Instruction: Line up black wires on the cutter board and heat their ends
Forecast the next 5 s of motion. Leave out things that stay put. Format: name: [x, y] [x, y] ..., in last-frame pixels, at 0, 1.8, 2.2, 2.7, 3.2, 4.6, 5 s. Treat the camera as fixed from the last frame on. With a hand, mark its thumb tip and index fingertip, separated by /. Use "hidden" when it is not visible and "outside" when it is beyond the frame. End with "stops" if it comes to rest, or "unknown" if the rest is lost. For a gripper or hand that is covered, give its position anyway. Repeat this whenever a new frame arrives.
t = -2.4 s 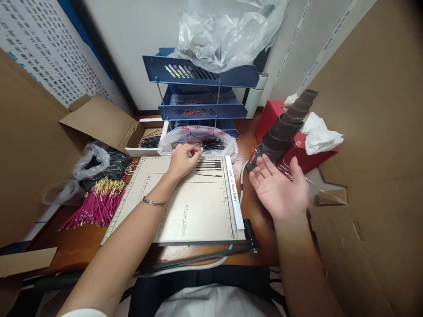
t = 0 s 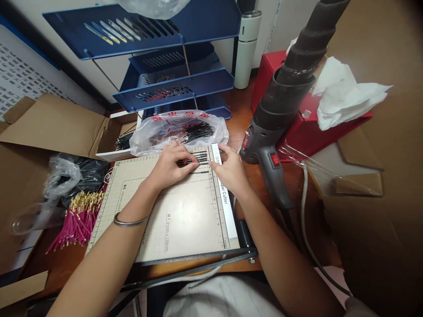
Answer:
dark gray heat gun: [276, 107] hidden outside hidden hidden [252, 19] [268, 6]
left hand: [199, 163]/[196, 166] [179, 149]/[180, 143] [173, 142]/[176, 147] [174, 143]/[173, 154] [180, 150]/[174, 161] [174, 135]/[171, 147] [173, 140]/[164, 155]

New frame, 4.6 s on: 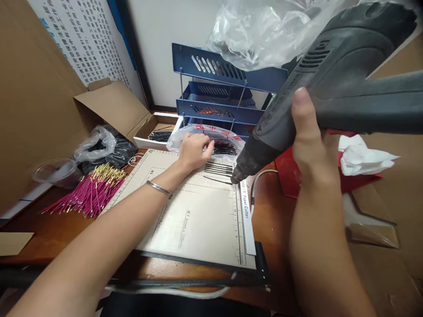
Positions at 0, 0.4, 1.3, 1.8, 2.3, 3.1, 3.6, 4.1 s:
left hand: [212, 143]/[205, 151] [211, 146]/[200, 155] [153, 122]/[148, 133] unknown
right hand: [295, 95]/[309, 74] [300, 95]/[308, 87] [315, 86]/[322, 74] [302, 94]/[318, 84] [302, 92]/[308, 74] [316, 88]/[318, 73] [297, 94]/[310, 81] [302, 95]/[319, 79]

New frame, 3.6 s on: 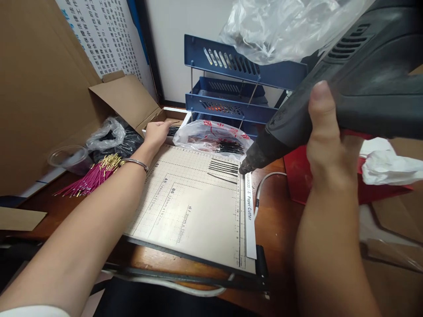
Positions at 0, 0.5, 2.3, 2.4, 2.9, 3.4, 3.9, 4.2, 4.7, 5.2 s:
dark gray heat gun: [340, 84] [344, 83] [351, 89] [351, 89] [356, 87] [358, 88] [359, 89] [349, 82] [344, 84] [341, 88]
left hand: [172, 123]/[162, 131] [172, 123]/[165, 131] [219, 147]/[219, 143] [219, 147]/[219, 143] [227, 169]/[225, 154] [233, 183]/[227, 158] [228, 185]/[225, 161] [216, 158]/[214, 147] [216, 167]/[214, 148] [217, 166]/[215, 153]
right hand: [318, 87]/[334, 74] [324, 88]/[345, 72] [350, 78]/[362, 55] [353, 78]/[361, 53] [359, 79]/[374, 52] unknown

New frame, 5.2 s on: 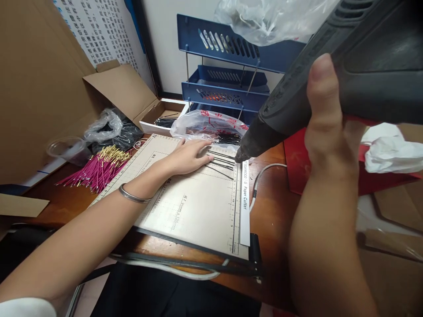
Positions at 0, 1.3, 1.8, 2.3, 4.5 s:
dark gray heat gun: [340, 62] hidden hidden [354, 68] [360, 72]
left hand: [214, 157]/[212, 145] [214, 155]/[214, 152] [215, 156]/[216, 151] [197, 155]/[201, 161] [214, 164]/[212, 167]

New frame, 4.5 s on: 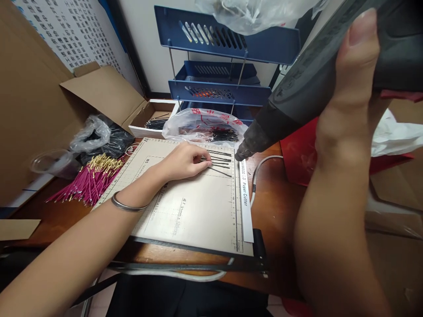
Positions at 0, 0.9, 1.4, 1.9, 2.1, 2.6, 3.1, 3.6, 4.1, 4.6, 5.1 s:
dark gray heat gun: [350, 57] [369, 38] [374, 47] [379, 55] [325, 110] [299, 131] [304, 132] [313, 134] [303, 143] [309, 144] [304, 145]
bunch of short black wires: [217, 161] [215, 170] [215, 170] [215, 170] [215, 170] [214, 166] [216, 163] [212, 169] [208, 172] stops
left hand: [211, 164]/[209, 166] [186, 124]/[168, 137] unknown
right hand: [360, 26]/[381, 11] [358, 24]/[372, 3] unknown

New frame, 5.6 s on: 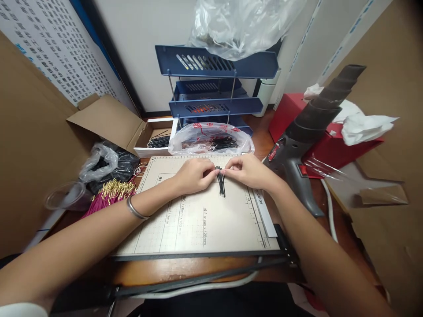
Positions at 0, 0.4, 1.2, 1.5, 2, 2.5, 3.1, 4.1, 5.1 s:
bunch of short black wires: [221, 180] [221, 180] [221, 181] [222, 181] [222, 181] [222, 179] [215, 172] stops
left hand: [218, 173]/[212, 180] [217, 180]/[209, 184] [222, 181]/[209, 179] [221, 179]/[205, 179] [221, 181]/[209, 180] [215, 162]/[199, 174] [222, 183]/[209, 177] [212, 175]/[212, 172] [212, 171]/[209, 170]
right hand: [221, 171]/[227, 177] [219, 183]/[229, 186] [222, 180]/[234, 186] [224, 180]/[243, 184] [226, 176]/[234, 181] [229, 174]/[233, 182] [228, 179]/[218, 181] [231, 172]/[227, 163] [229, 174]/[228, 165]

